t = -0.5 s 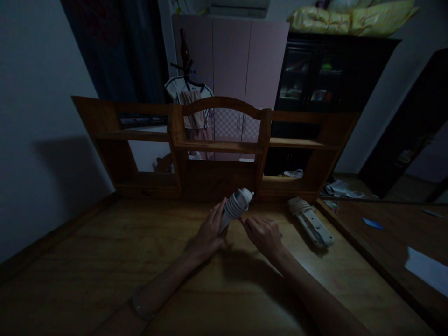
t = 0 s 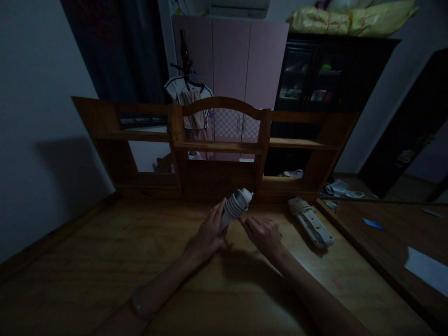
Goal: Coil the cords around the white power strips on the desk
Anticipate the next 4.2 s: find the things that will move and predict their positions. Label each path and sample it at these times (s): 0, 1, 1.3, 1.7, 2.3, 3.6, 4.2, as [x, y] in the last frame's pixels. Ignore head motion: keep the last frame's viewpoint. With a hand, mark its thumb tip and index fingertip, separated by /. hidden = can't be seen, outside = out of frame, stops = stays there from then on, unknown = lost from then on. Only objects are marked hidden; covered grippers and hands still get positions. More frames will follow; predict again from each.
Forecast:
white power strip with grey cord: [232, 211] [219, 206] [224, 211] [231, 222] [250, 245] [241, 224] [233, 212]
left hand: [226, 225]/[226, 201] [208, 223]/[219, 198] [209, 225]/[229, 204] [222, 226]/[240, 214] [238, 244]/[252, 235] [230, 230]/[235, 210] [227, 228]/[223, 202]
right hand: [243, 221]/[250, 228] [246, 227]/[240, 225] [248, 226]/[239, 218] [256, 222]/[243, 217] [255, 220]/[253, 206] unknown

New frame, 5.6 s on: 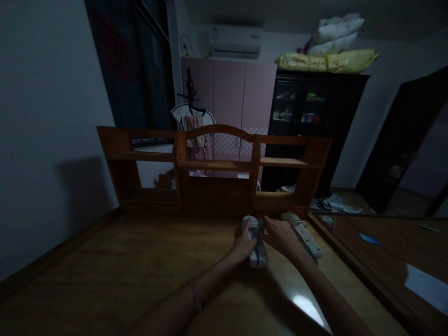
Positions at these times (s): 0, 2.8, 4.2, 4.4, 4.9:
white power strip with grey cord: [255, 241] [255, 233] [261, 233] stops
left hand: [264, 236]/[254, 220] [200, 222]/[197, 210] [206, 229]/[206, 220] stops
right hand: [262, 230]/[264, 227] [263, 277]/[245, 262] [256, 231]/[267, 218] stops

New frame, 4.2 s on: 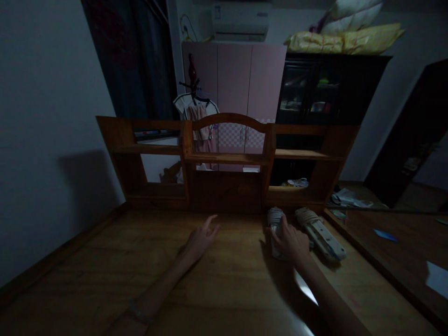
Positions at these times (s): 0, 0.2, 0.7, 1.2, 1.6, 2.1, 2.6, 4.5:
white power strip with grey cord: [277, 231] [277, 231] [277, 232] [255, 238] [239, 246] stops
left hand: [218, 227]/[217, 217] [219, 227]/[217, 218] [219, 228]/[219, 219] [222, 229]/[220, 220] [231, 242]/[225, 240] [231, 242]/[221, 234] [228, 240]/[222, 229] [209, 222]/[211, 218]
right hand: [272, 229]/[284, 216] [271, 230]/[284, 216] [272, 233]/[283, 217] [254, 243]/[260, 217] [241, 251]/[245, 225] stops

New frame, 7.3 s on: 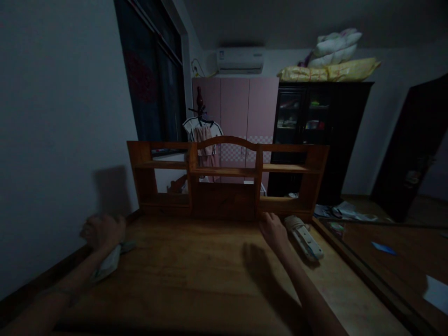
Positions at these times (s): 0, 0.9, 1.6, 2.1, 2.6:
off-white power strip with cream cord: [305, 239] [227, 234] [136, 218] [144, 222] [136, 229]
right hand: [264, 224]/[263, 218] [231, 245]/[234, 233] [141, 232]/[146, 213] [144, 231]/[157, 220] [131, 247]/[144, 225]

